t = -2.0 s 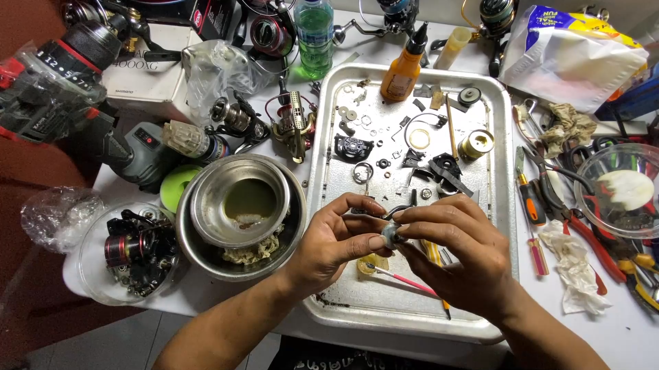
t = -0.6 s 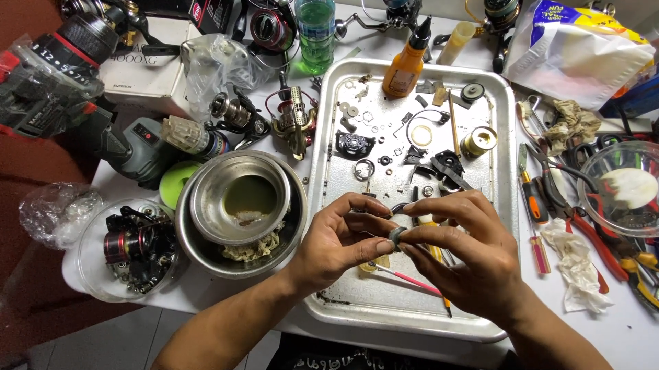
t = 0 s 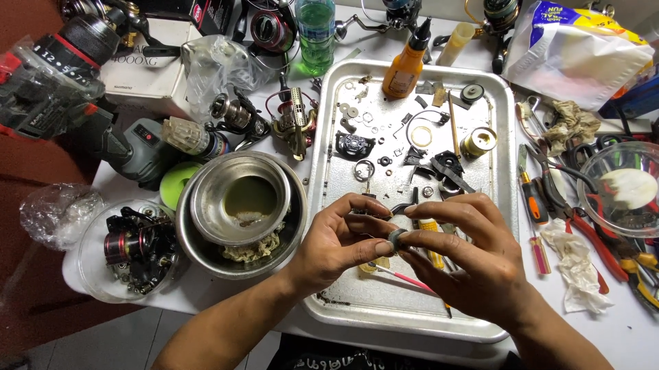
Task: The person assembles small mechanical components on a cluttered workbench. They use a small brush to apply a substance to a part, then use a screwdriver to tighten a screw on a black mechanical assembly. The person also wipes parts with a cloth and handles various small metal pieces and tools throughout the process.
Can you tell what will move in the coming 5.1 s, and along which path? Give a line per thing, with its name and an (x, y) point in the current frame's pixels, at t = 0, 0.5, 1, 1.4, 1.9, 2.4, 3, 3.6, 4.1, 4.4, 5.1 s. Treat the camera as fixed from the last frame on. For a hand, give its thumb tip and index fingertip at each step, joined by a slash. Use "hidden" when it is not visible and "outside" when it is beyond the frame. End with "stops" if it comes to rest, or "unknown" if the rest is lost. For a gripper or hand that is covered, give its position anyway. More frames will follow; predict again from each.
round silver gear with shaft: (397, 239) (398, 243) (400, 247) (404, 250) (403, 244) (401, 234) (400, 242) (396, 244) (356, 195) (341, 184) (339, 185)
left hand: (386, 250)/(384, 217) (385, 252)/(385, 217) (386, 255)/(386, 217) (390, 258)/(390, 217) (390, 255)/(386, 216) (391, 248)/(384, 213) (383, 246)/(383, 214) (377, 242)/(386, 214) (344, 205)/(332, 175) (328, 194)/(316, 165) (326, 194)/(312, 166)
right hand: (402, 247)/(404, 238) (403, 251)/(405, 239) (417, 249)/(419, 232) (412, 248)/(417, 231) (412, 250)/(415, 243) (407, 239)/(407, 230) (417, 259)/(416, 238) (426, 252)/(430, 230) (418, 207)/(418, 187) (399, 229)/(394, 205) (402, 239)/(396, 215)

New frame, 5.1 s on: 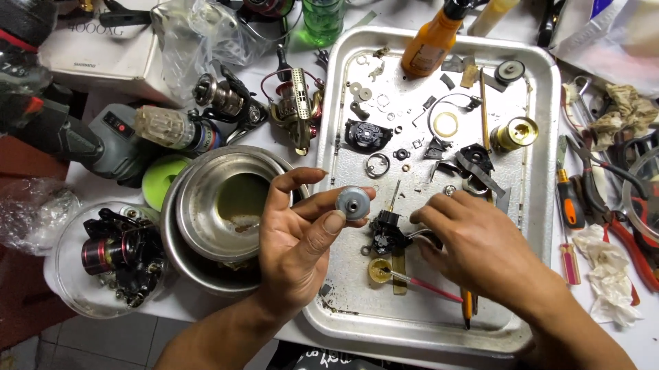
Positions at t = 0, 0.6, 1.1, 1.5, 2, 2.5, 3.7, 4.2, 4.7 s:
round silver gear with shaft: (353, 203) (360, 199) (371, 205) (400, 231) (409, 236) (410, 238) (413, 242) stops
left hand: (337, 217)/(319, 177) (344, 214)/(326, 175) (357, 221)/(337, 180) (389, 251)/(370, 204) (400, 256)/(381, 210) (399, 251)/(381, 207) (402, 256)/(384, 210) (403, 255)/(386, 212) (400, 251)/(388, 206)
right hand: (419, 248)/(413, 220) (376, 180)/(385, 189) (390, 209)/(396, 205) (428, 255)/(428, 249) (421, 245)/(425, 237) (422, 251)/(424, 244) (424, 254)/(429, 249) (419, 251)/(423, 244) (426, 262)/(430, 252)

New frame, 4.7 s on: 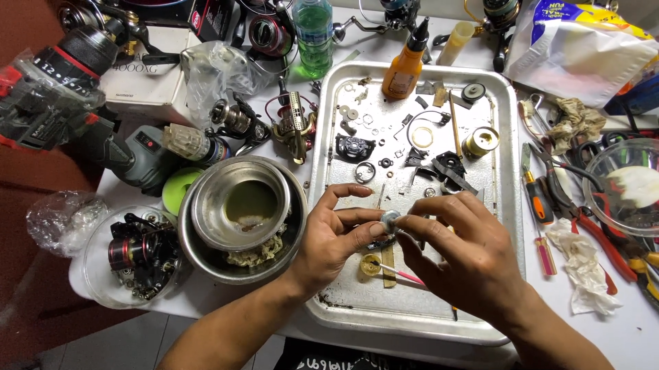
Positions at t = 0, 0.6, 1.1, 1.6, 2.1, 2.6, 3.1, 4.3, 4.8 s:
round silver gear with shaft: (390, 221) (390, 229) (392, 230) (385, 214) (385, 214) (393, 230) (400, 235) (399, 229) (396, 227)
small pink-handled brush: (407, 275) (407, 275) (407, 275) (407, 275) (427, 276) (492, 251) (471, 221) (470, 234) (455, 270)
left hand: (379, 229)/(370, 195) (374, 231)/(374, 196) (376, 236)/(371, 194) (372, 223)/(363, 187) (373, 225)/(360, 188) (381, 242)/(370, 200) (392, 252)/(377, 208) (391, 246)/(372, 203) (388, 240)/(370, 201)
right hand: (398, 232)/(398, 221) (413, 237)/(418, 217) (421, 233)/(425, 212) (419, 262)/(434, 252) (423, 284)/(422, 275) (494, 269)/(479, 238) (464, 225)/(442, 225) (452, 240)/(438, 236) (429, 263)/(422, 255)

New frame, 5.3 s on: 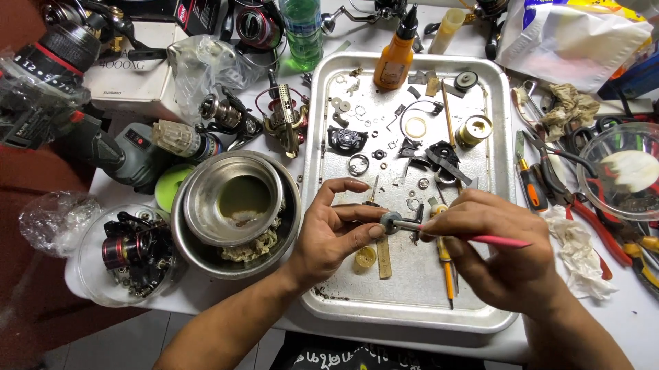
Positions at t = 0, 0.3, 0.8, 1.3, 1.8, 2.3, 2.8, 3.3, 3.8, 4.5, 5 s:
round silver gear with shaft: (391, 222) (392, 221) (390, 220) (388, 220) (383, 211) (368, 196) (368, 207) (383, 235) (376, 219) stops
small pink-handled brush: (463, 235) (463, 235) (475, 222) (467, 212) (421, 273) (455, 215) (414, 272) (395, 279) (404, 275) stops
crumpled white tissue: (577, 253) (577, 253) (577, 253) (577, 253) (577, 253) (577, 253) (577, 253) (577, 253) (577, 253) (570, 243) (599, 229)
left hand: (379, 233)/(366, 191) (382, 235)/(365, 192) (380, 235)/(366, 192) (373, 228)/(364, 189) (370, 217)/(359, 185) (353, 205)/(340, 173) (351, 218)/(348, 175) (384, 249)/(360, 218) (373, 236)/(344, 190) (369, 232)/(339, 187) (368, 229)/(347, 181)
right hand: (446, 235)/(425, 228) (443, 236)/(425, 227) (464, 225)/(445, 216) (458, 216)/(435, 214) (407, 263)/(402, 253) (448, 233)/(427, 213) (414, 289)/(409, 284) (401, 295)/(397, 278) (415, 286)/(424, 263) (567, 257)/(598, 252) (621, 223)/(633, 215)

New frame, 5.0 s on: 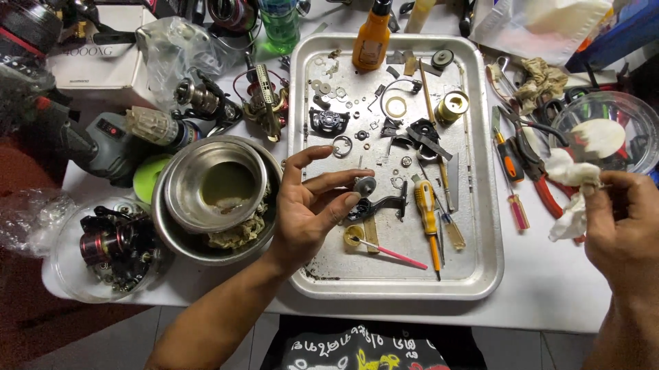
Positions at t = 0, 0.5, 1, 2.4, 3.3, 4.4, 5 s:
round silver gear with shaft: (364, 186) (379, 198) (397, 207) outside (635, 202) (606, 192) (421, 204)
crumpled white tissue: (573, 192) (527, 184) (548, 203) (600, 195) (547, 182) (554, 220) (554, 220)
left hand: (355, 200)/(332, 155) (372, 215)/(351, 160) (390, 219)/(371, 168) (604, 215)/(611, 175) (533, 191)/(567, 152) (450, 167)/(429, 135) (372, 188)/(356, 164)
right hand: (592, 185)/(602, 177) (537, 188)/(556, 156) (392, 222)/(407, 195) outside/(647, 204) outside/(623, 191) (601, 200)/(616, 189) (426, 215)/(424, 197)

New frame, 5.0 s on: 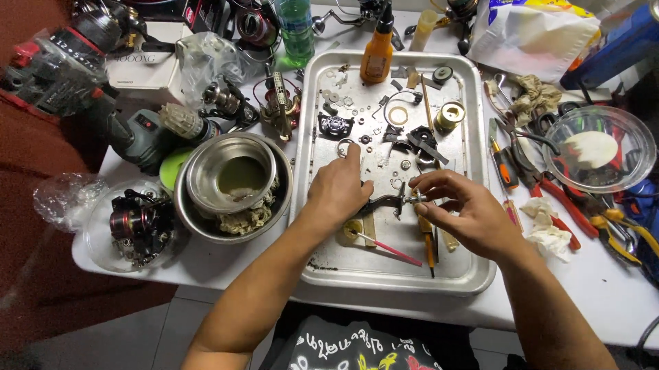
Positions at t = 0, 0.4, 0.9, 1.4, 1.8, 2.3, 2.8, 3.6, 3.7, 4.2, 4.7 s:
round silver gear with shaft: (414, 199) (406, 206) (428, 175) (436, 167) (405, 177) (363, 193) (364, 203) (364, 203) (364, 203) hidden hidden
black fishing reel body: (362, 203) (361, 198) (377, 180) (386, 181) (349, 152) (338, 158) (344, 163) (347, 165) (348, 166) (358, 173) (369, 184)
left hand: (370, 185)/(356, 164) (366, 180)/(354, 148) (380, 145)/(376, 147) (368, 148)/(401, 159) (335, 130)/(355, 130) (324, 138)/(334, 137) (333, 145)/(340, 141) (339, 150)/(345, 142) (341, 153)/(347, 143) (364, 194)/(354, 134) (375, 196)/(366, 136)
right hand: (416, 207)/(416, 192) (408, 214)/(404, 200) (432, 187)/(423, 174) (445, 174)/(433, 160) (400, 187)/(403, 168) (366, 201)/(366, 184) (403, 209)/(406, 196) (394, 214)/(400, 211) (393, 215)/(399, 211) (398, 217)/(402, 208) (447, 163)/(456, 163)

